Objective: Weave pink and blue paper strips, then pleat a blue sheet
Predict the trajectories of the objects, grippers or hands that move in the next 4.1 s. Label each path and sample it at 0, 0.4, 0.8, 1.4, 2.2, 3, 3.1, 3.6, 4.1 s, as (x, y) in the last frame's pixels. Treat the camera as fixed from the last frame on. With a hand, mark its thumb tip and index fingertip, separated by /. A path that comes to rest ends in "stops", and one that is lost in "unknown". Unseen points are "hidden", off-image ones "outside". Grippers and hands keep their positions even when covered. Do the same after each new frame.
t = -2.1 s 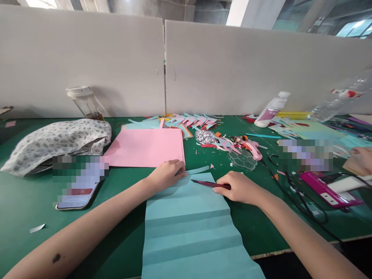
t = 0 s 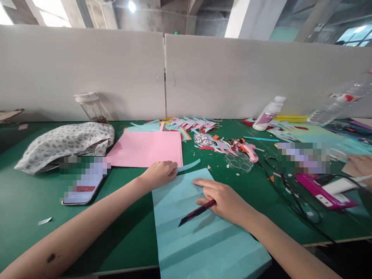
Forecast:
pleated blue paper sheet: (201, 229) (205, 231) (203, 223) (201, 222) stops
dark red craft knife: (198, 212) (201, 215) (225, 180) (197, 180) (200, 177) (195, 178) (195, 177) (197, 177) (219, 177)
thin blue paper strip: (186, 167) (184, 170) (186, 175) stops
left hand: (176, 171)/(173, 174) (170, 182)/(167, 178) (166, 179)/(165, 181) stops
right hand: (200, 199)/(213, 206) (204, 201)/(220, 208) (220, 183)/(238, 191) (206, 179)/(201, 182) (204, 173)/(203, 178) (199, 174)/(200, 182) (198, 173)/(198, 180) (201, 173)/(201, 179) (221, 175)/(222, 179)

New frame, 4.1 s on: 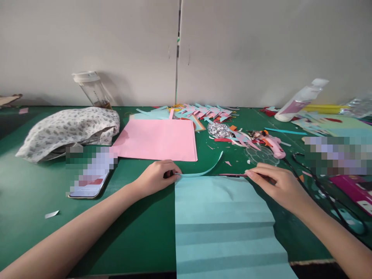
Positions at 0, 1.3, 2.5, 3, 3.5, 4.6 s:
pleated blue paper sheet: (224, 226) (223, 226) (228, 231) (183, 153) (207, 153) (219, 167)
dark red craft knife: (244, 176) (228, 178) (260, 168) (295, 162) (264, 156) (287, 138)
thin blue paper strip: (205, 173) (205, 172) (205, 173) (188, 164) (169, 155) (194, 189)
left hand: (178, 175)/(181, 176) (178, 176)/(180, 176) (183, 183)/(178, 183) (147, 145)/(142, 148) (186, 172)/(177, 173) (183, 192)/(200, 186)
right hand: (247, 174)/(247, 179) (233, 178)/(232, 181) (266, 169)/(266, 175) (305, 164)/(294, 170) (273, 165)/(270, 179) (269, 147)/(273, 155)

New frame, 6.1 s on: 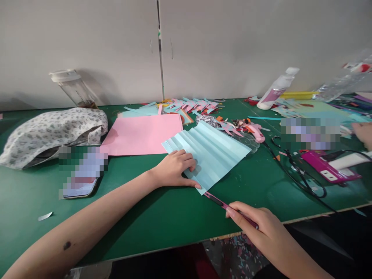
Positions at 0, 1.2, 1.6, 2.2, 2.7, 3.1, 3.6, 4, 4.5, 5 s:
pleated blue paper sheet: (208, 155) (208, 153) (207, 154) (206, 154) (206, 154) (205, 155) (205, 155) (205, 155) (206, 153) (199, 140)
dark red craft knife: (228, 208) (235, 234) (233, 207) (232, 217) (234, 219) (236, 223) (239, 211) (242, 201) (246, 188) (257, 193)
thin blue paper strip: (185, 175) (184, 176) (184, 173) (181, 172) (180, 173) (178, 173) (172, 126) (119, 117) stops
left hand: (201, 190)/(191, 172) (201, 189)/(191, 172) (199, 181)/(190, 172) (196, 184)/(190, 172) (196, 186)/(189, 171) (195, 184)/(189, 171) (169, 122)/(165, 134) (107, 94)/(87, 74) (211, 197)/(210, 172) (177, 161)/(186, 164)
right hand: (227, 210)/(231, 224) (242, 237)/(248, 256) (240, 213)/(244, 231) (236, 222)/(248, 243) (237, 223)/(249, 245) (240, 230)/(249, 250) unknown

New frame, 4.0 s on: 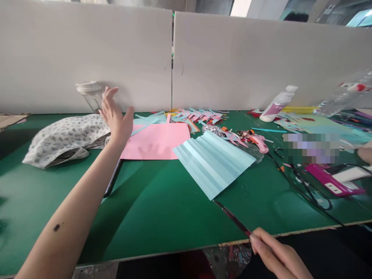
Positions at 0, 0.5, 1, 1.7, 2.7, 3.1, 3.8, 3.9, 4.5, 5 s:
pleated blue paper sheet: (213, 163) (214, 160) (209, 148) (171, 123) (176, 144) (177, 148) (194, 185) (197, 185) (194, 180) (192, 182)
dark red craft knife: (249, 207) (253, 195) (263, 200) (265, 200) (259, 201) (258, 202) (250, 193) (246, 194) (224, 212) (222, 212)
left hand: (130, 105)/(116, 88) (219, 203)/(218, 179) (188, 167)/(196, 170) (156, 146)/(158, 144) (205, 168)/(205, 156) (191, 177)/(197, 176) (165, 204)/(177, 197) (173, 209)/(184, 204) (185, 212)/(187, 209) (177, 211)/(181, 201)

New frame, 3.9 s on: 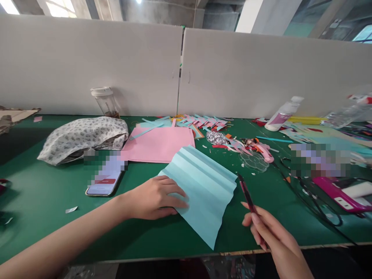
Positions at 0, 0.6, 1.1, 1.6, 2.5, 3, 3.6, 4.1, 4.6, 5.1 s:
pleated blue paper sheet: (201, 191) (198, 185) (196, 187) (196, 184) (197, 180) (197, 177) (196, 181) (196, 181) (196, 182) (199, 185)
dark red craft knife: (251, 203) (228, 220) (225, 220) (213, 224) (208, 206) (213, 202) (206, 198) (215, 208) (218, 211) (222, 222)
left hand: (176, 213)/(187, 208) (188, 217)/(190, 215) (180, 216)/(184, 206) (182, 208)/(184, 201) (190, 216)/(184, 202) (191, 216)/(183, 203) (163, 185)/(154, 178) (163, 184)/(154, 174) (158, 176)/(156, 169) (184, 211)/(181, 203)
right hand: (253, 213)/(244, 205) (231, 224)/(230, 235) (226, 226)/(231, 237) (216, 227)/(213, 231) (202, 208)/(215, 220) (196, 214)/(211, 219) (197, 215)/(210, 218) (206, 223)/(222, 228) (208, 225)/(228, 230) (220, 225)/(231, 236)

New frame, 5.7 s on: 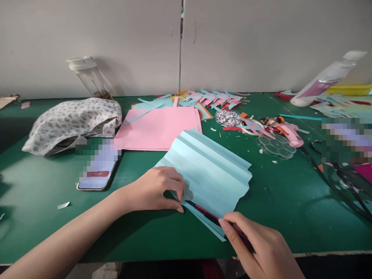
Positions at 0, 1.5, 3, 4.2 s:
dark red craft knife: (219, 222) hidden hidden (285, 271)

